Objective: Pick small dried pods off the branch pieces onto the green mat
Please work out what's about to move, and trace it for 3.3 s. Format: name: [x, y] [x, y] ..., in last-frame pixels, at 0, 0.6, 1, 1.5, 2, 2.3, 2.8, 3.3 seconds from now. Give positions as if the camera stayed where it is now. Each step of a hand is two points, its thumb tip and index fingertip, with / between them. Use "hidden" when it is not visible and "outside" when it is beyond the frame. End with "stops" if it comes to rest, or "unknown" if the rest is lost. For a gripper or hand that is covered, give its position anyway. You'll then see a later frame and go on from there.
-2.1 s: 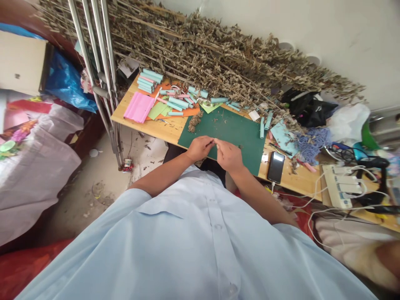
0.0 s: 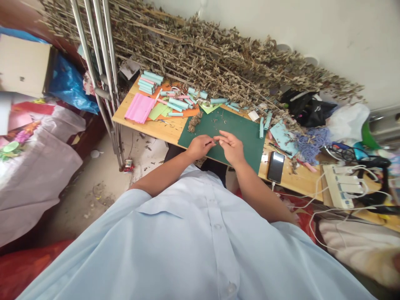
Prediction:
right hand: [219, 141]/[218, 132] [221, 145]/[214, 136] [219, 145]/[214, 140] [221, 145]/[214, 140] [219, 147]/[213, 145] [219, 145]/[213, 144] [222, 146]/[215, 142] [217, 148]/[213, 140]

